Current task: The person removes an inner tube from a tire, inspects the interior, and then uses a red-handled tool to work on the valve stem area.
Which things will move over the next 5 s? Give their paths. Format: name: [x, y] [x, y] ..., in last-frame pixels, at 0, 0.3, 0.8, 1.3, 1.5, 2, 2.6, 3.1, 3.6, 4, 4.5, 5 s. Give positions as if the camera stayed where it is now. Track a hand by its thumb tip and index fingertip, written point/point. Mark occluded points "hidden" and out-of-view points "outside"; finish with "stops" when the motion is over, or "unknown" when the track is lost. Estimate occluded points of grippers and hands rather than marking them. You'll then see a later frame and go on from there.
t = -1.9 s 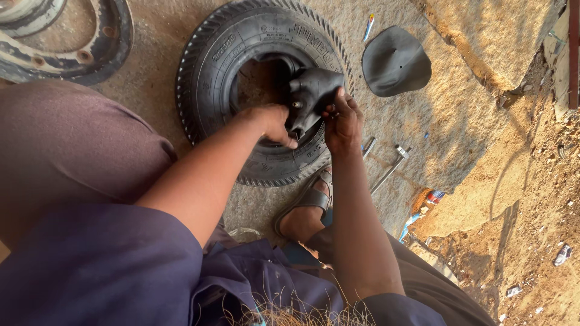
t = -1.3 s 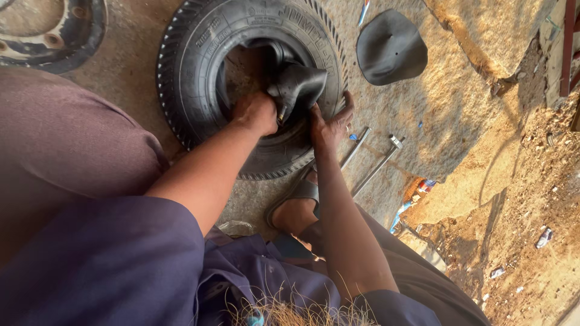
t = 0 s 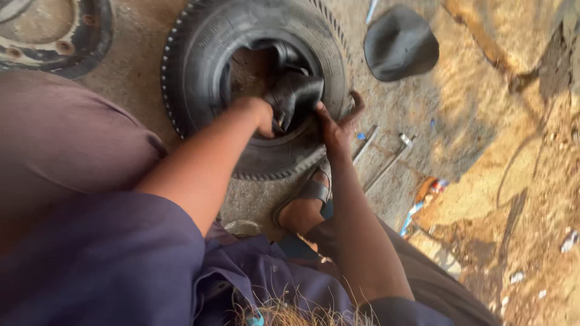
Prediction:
black rubber tire: [256, 86] [267, 82] [278, 79] [286, 82] [281, 85] [282, 81] [288, 78] [286, 81] [280, 89] [268, 83] [271, 94] [267, 73]
black inner tube with valve: [292, 93] [298, 91] [303, 92] [313, 89] [308, 90] [307, 87] [310, 88] [308, 89] [300, 95] [290, 91] [292, 99] [287, 77]
left hand: [269, 138]/[258, 121] [259, 121]/[252, 106] [262, 94]/[262, 84] [252, 94]/[255, 92] [253, 93]/[258, 92] [253, 102]/[255, 101] [249, 149]/[250, 117] [226, 155]/[239, 130] [244, 148]/[247, 126] [255, 161]/[248, 135] [260, 153]/[254, 123] [272, 49]/[263, 43]
right hand: [318, 105]/[352, 92] [330, 99]/[361, 89] [271, 142]/[276, 126] [285, 121]/[279, 107] [277, 121]/[275, 106] [263, 129]/[271, 129] [260, 125]/[259, 114] [246, 137]/[249, 127] [256, 139]/[258, 120] [337, 82]/[366, 75] [387, 100]/[352, 111] [380, 58]/[353, 54]

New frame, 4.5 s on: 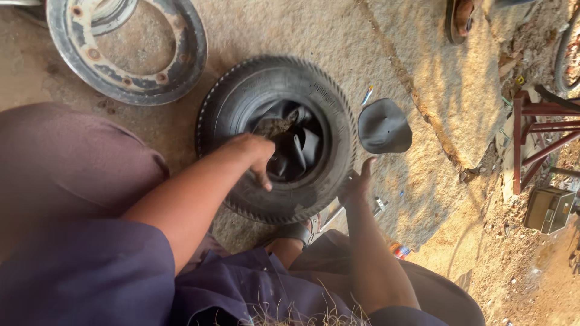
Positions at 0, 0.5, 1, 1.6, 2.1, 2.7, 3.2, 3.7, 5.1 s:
black rubber tire: [277, 139] [278, 121] [281, 117] [272, 123] [305, 141] [315, 148] [306, 143] [297, 149] [300, 134]
black inner tube with valve: [297, 145] [295, 127] [296, 131] [283, 134] [310, 144] [325, 148] [316, 141] [312, 148] [291, 143]
left hand: [263, 188]/[260, 161] [287, 102]/[279, 96] [290, 56]/[278, 31] [298, 36]/[282, 21] [303, 101]/[302, 81] [279, 166]/[284, 162] [268, 184]/[277, 165] [249, 188]/[261, 164] [296, 120]/[302, 111]
right hand: [376, 158]/[344, 163] [375, 123]/[352, 117] [322, 112]/[317, 110] [191, 131]/[252, 111] [243, 212]/[269, 149] [288, 176]/[296, 166] [277, 181]/[277, 172] [249, 209]/[242, 192] [282, 153]/[282, 141]

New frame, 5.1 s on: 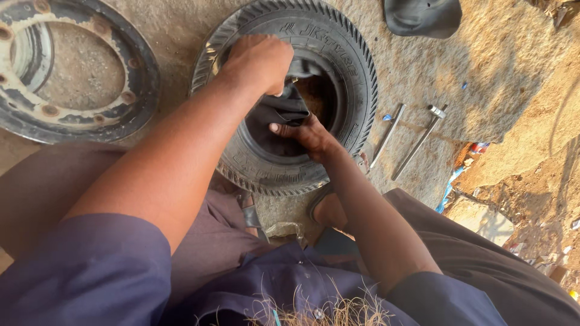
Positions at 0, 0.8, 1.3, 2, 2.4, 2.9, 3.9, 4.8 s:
black rubber tire: [285, 96] [297, 95] [301, 100] [303, 97] [301, 101] [305, 102] [306, 97] [294, 94]
black inner tube with valve: [281, 110] [296, 97] [296, 100] [294, 96] [295, 101] [295, 101] [287, 92] [274, 95]
left hand: [271, 84]/[274, 69] [279, 142]/[261, 84] [273, 127]/[267, 103] [267, 128]/[260, 118] [264, 129]/[265, 113] [266, 105]/[265, 86] [255, 57]/[230, 15] [246, 60]/[217, 24]
right hand: [274, 127]/[272, 111] [284, 130]/[277, 109] [285, 131]/[281, 104] [288, 123]/[282, 108] [279, 135]/[275, 110] [279, 132]/[276, 108] [261, 109]/[270, 91] [258, 133]/[267, 128]

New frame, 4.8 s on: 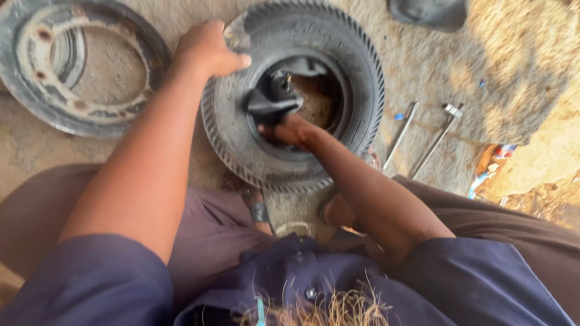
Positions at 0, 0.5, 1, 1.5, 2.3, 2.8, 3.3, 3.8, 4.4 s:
black rubber tire: [292, 96] [293, 105] [286, 106] [286, 105] [269, 119] [268, 122] [267, 123] [265, 122] [270, 123]
black inner tube with valve: [275, 100] [280, 108] [279, 111] [282, 105] [269, 114] [265, 116] [263, 119] [261, 112] [267, 109]
left hand: [246, 67]/[220, 40] [253, 73]/[220, 30] [244, 73]/[217, 45] [243, 79]/[215, 58] [233, 89]/[206, 73] [226, 91]/[208, 73] [232, 93]/[209, 82] stops
right hand: [261, 133]/[271, 131] [275, 149]/[284, 141] [282, 155]/[299, 143] [306, 92]/[301, 112] [269, 102]/[268, 97] [268, 113]/[256, 99] [268, 129]/[268, 109] [247, 126]/[271, 105] [248, 114]/[268, 97]

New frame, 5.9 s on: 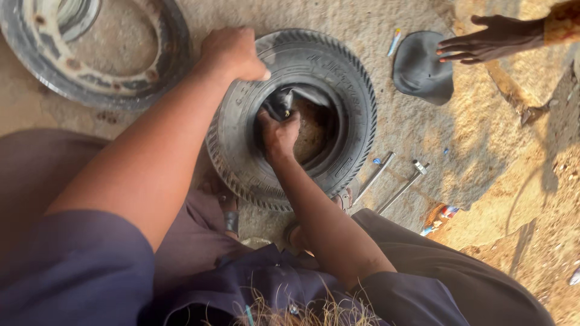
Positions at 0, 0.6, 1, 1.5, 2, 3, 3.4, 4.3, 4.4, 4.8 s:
black rubber tire: [291, 120] [304, 111] [307, 110] [308, 111] [305, 109] [302, 113] [293, 105] [315, 106] [311, 111] [310, 105]
black inner tube with valve: [279, 105] [283, 109] [278, 105] [277, 108] [278, 106] [273, 103] [306, 79] [291, 142] stops
left hand: [263, 77]/[246, 43] [271, 91]/outside [270, 87]/[281, 0] [271, 85]/outside [280, 81]/outside [288, 71]/outside [278, 111]/[277, 111] [273, 160]/[278, 128] [276, 161]/[288, 125] [277, 143]/[274, 129]
right hand: [264, 110]/[286, 106] [271, 124]/[265, 110] [270, 105]/[265, 108] [258, 125]/[256, 115] [262, 121]/[262, 109] [254, 123]/[264, 125] [241, 193]/[264, 140] [289, 155]/[294, 142] [290, 155]/[293, 143] [290, 153]/[288, 140]

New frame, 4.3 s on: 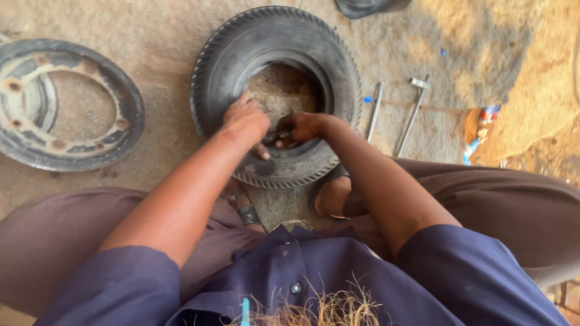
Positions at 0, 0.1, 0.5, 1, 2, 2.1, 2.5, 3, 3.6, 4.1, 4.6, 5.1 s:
black rubber tire: [276, 97] [276, 103] [273, 98] [274, 114] [269, 96] [270, 101] [275, 103] [273, 110] [270, 125] [271, 129] [271, 136] [271, 136]
black inner tube with valve: [275, 139] [273, 142] [272, 139] [278, 152] [282, 141] [280, 145] [287, 80] [288, 81] [278, 95] hidden hidden hidden
left hand: [265, 162]/[257, 133] [267, 161]/[263, 126] [261, 146]/[253, 136] [259, 152]/[261, 147] [274, 174]/[263, 145] [276, 173]/[265, 146] [279, 144]/[267, 132] [247, 109]/[246, 57] [247, 93]/[244, 56] [255, 98]/[255, 59] stops
right hand: [279, 151]/[280, 138] [281, 150]/[280, 139] [280, 149]/[275, 139] [288, 151]/[280, 144] [294, 139]/[282, 137] [303, 133]/[294, 135] [306, 131]/[299, 128] [312, 99]/[328, 45] [282, 92]/[292, 44] [282, 98]/[294, 51] [295, 110]/[293, 58] [305, 121]/[317, 68]

